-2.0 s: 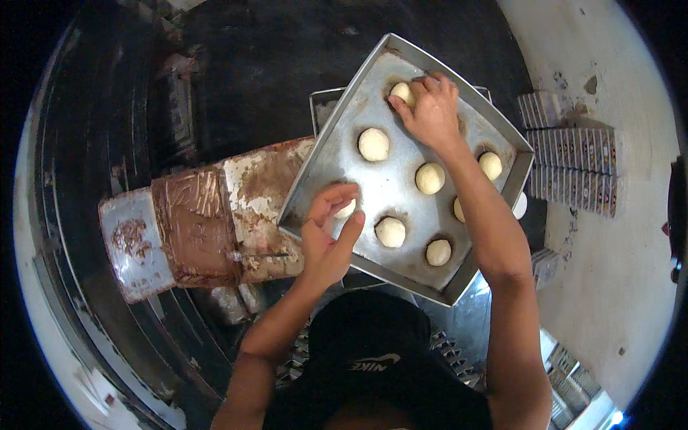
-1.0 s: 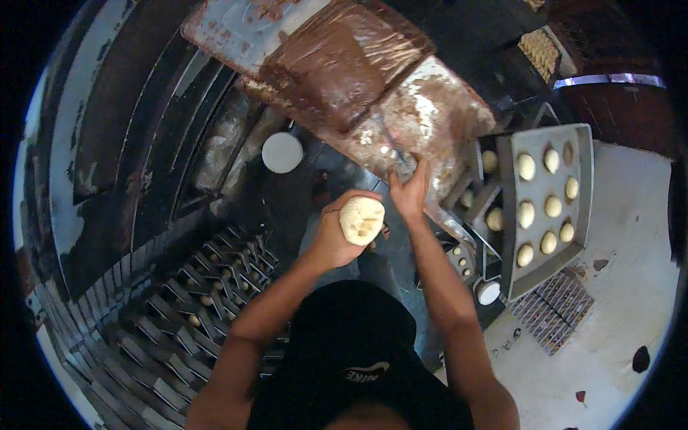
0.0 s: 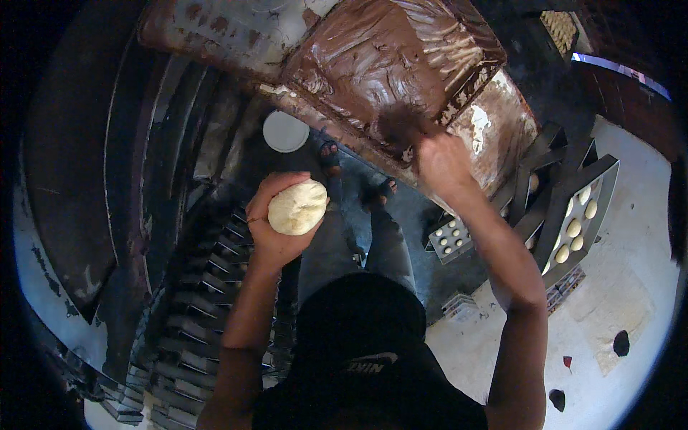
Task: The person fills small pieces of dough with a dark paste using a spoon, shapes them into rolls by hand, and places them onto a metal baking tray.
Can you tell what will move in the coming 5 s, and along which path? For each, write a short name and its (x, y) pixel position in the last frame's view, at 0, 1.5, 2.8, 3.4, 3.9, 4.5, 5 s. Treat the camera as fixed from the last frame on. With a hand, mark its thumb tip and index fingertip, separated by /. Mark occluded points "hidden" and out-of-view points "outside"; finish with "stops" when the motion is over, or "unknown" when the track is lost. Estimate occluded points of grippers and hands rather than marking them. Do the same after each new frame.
pale dough ball: (298, 207) (518, 333) (478, 418) (531, 381) (556, 336) hidden hidden
metal spoon: (409, 131) (450, 155) stops
left hand: (323, 204)/(304, 180) (516, 319)/(538, 309) (480, 427)/(495, 414) (523, 380)/(528, 382) (560, 339)/(582, 303) (561, 228)/(571, 216) (558, 234)/(567, 225)
right hand: (425, 154)/(413, 136) (516, 340)/(536, 339) (489, 414)/(495, 401) (538, 379)/(543, 377) (562, 336)/(564, 329) (599, 169)/(602, 164) (602, 169)/(603, 164)

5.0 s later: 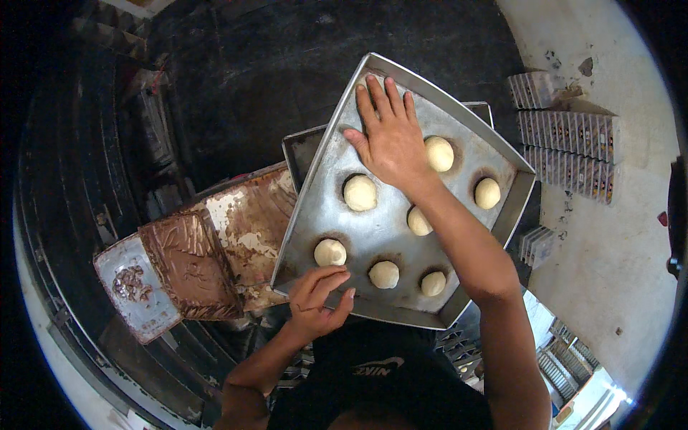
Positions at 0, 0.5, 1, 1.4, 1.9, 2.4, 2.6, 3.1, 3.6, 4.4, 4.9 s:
pale dough ball: (439, 154) (416, 230) (356, 370) (279, 359) (220, 357) (224, 355) (222, 353) (205, 356) (214, 354) (328, 409) outside
metal spoon: (259, 282) (259, 282) (259, 282) (259, 282) (232, 305) (220, 304) (222, 300) (205, 352) (242, 306) (248, 294) (248, 294)
left hand: (348, 291)/(346, 277) (379, 280)/(382, 272) (378, 367)/(367, 350) (289, 359)/(270, 350) (228, 352)/(213, 346) (230, 348)/(213, 345) (228, 349)/(214, 344) (212, 357)/(196, 348) (222, 354)/(208, 347) (345, 403)/(336, 408) (392, 428)/outside
right hand: (359, 120)/(373, 95) (421, 241)/(428, 227) (362, 374)/(364, 369) (278, 283)/(274, 277) (249, 303)/(238, 299) (233, 300)/(225, 296) (230, 298)/(224, 293) (215, 346)/(208, 349) (253, 299)/(245, 303) (336, 410)/(335, 416) outside

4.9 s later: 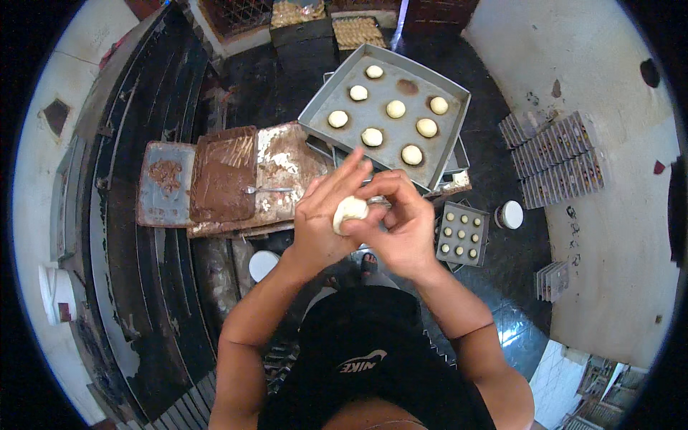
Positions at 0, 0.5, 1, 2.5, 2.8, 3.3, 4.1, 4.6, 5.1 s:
pale dough ball: (349, 214) (315, 301) (456, 290) hidden hidden (405, 86) stops
pale dough ball: (439, 105) (439, 105) (439, 105) (439, 105) (439, 105) (431, 104) (302, 219) (203, 263) (207, 252)
metal spoon: (267, 190) (267, 190) (267, 190) (267, 190) (267, 190) (267, 190) (267, 190) (262, 195) (236, 211)
left hand: (373, 214)/(369, 169) (308, 317)/(340, 293) (442, 297)/(453, 272) (369, 109)/(368, 106) (370, 103)/(370, 101) (392, 105)/(390, 97) (325, 221)/(299, 204) (217, 256)/(200, 248) (217, 246)/(204, 239)
right hand: (350, 226)/(357, 207) (329, 312)/(322, 258) (474, 295)/(470, 270) (392, 82)/(397, 72) (398, 79)/(399, 75) (430, 107)/(438, 103) (320, 192)/(324, 188) (269, 195)/(266, 193) (245, 208)/(241, 207)

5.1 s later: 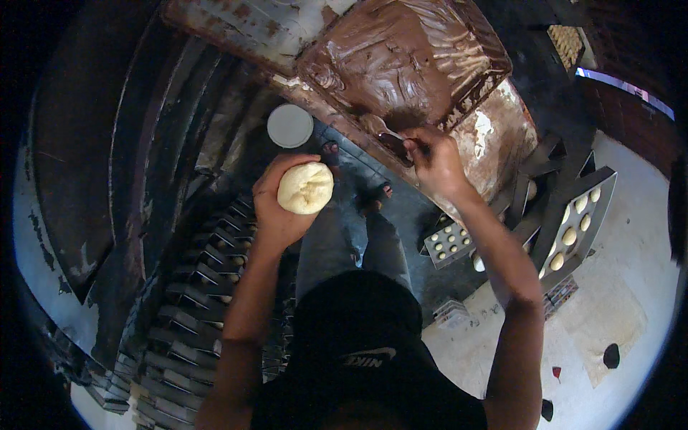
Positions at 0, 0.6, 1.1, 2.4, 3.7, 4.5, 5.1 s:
pale dough ball: (305, 187) (344, 171) (515, 303) (461, 426) (520, 396) (541, 365) hidden
metal spoon: (386, 130) (449, 149) (454, 162) stops
left hand: (333, 190)/(316, 159) (382, 189)/(363, 140) (500, 282)/(520, 266) (459, 412)/(465, 403) (511, 386)/(517, 388) (538, 367)/(556, 339) (577, 252)/(576, 243)
right hand: (409, 149)/(404, 139) (451, 157)/(456, 152) (489, 313)/(507, 301) (468, 420)/(477, 410) (523, 385)/(529, 381) (540, 357)/(544, 353) (574, 247)/(577, 244)

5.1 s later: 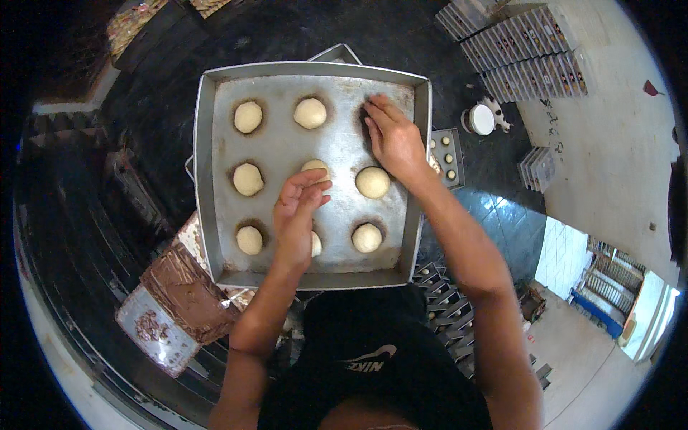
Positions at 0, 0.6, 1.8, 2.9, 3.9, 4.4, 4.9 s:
pale dough ball: (373, 182) (373, 182) (377, 298) (241, 366) (221, 366) (242, 370) (308, 391)
metal spoon: (234, 300) (234, 300) (234, 300) (234, 309) (230, 330) (239, 294) (239, 294)
left hand: (318, 193)/(320, 174) (350, 186)/(357, 174) (356, 299)/(356, 298) (244, 366)/(230, 362) (221, 367)/(208, 364) (248, 371)/(229, 369) (323, 382)/(298, 380)
right hand: (367, 125)/(369, 110) (364, 105)/(363, 87) (381, 300)/(371, 299) (243, 307)/(232, 306) (232, 327)/(226, 331) (241, 370)/(237, 364) (309, 395)/(304, 401)

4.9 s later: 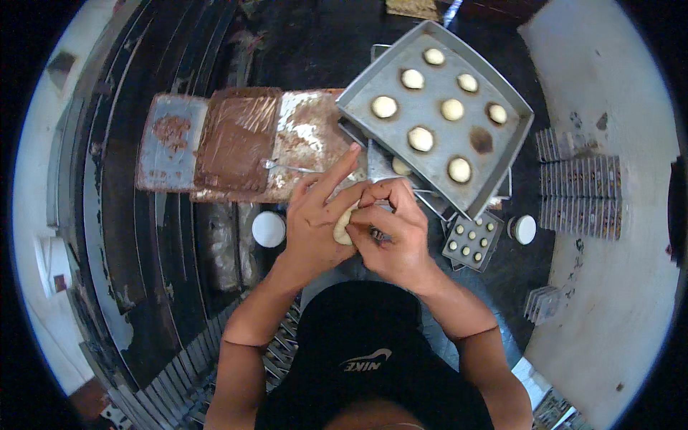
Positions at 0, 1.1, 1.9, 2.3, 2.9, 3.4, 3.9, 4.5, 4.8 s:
pale dough ball: (345, 226) (342, 332) (519, 323) (495, 239) (490, 179) (482, 140) stops
pale dough ball: (453, 110) (453, 110) (453, 110) (453, 110) (453, 110) (425, 107) (374, 200) (242, 232) (220, 225)
metal spoon: (290, 167) (290, 167) (290, 167) (290, 167) (290, 167) (290, 167) (290, 167) (285, 165) (260, 160)
left hand: (374, 224)/(374, 181) (353, 370)/(389, 348) (517, 340)/(555, 279) (487, 207)/(483, 163) (421, 159)/(429, 143) (411, 102)/(411, 102) (396, 211)/(382, 185) (252, 236)/(244, 216) (230, 230)/(220, 211)
right hand: (352, 222)/(358, 206) (369, 346)/(361, 283) (537, 322)/(531, 313) (514, 230)/(501, 221) (460, 132)/(482, 119) (428, 116)/(439, 114) (378, 198)/(386, 188) (294, 174)/(289, 163) (271, 169)/(263, 166)

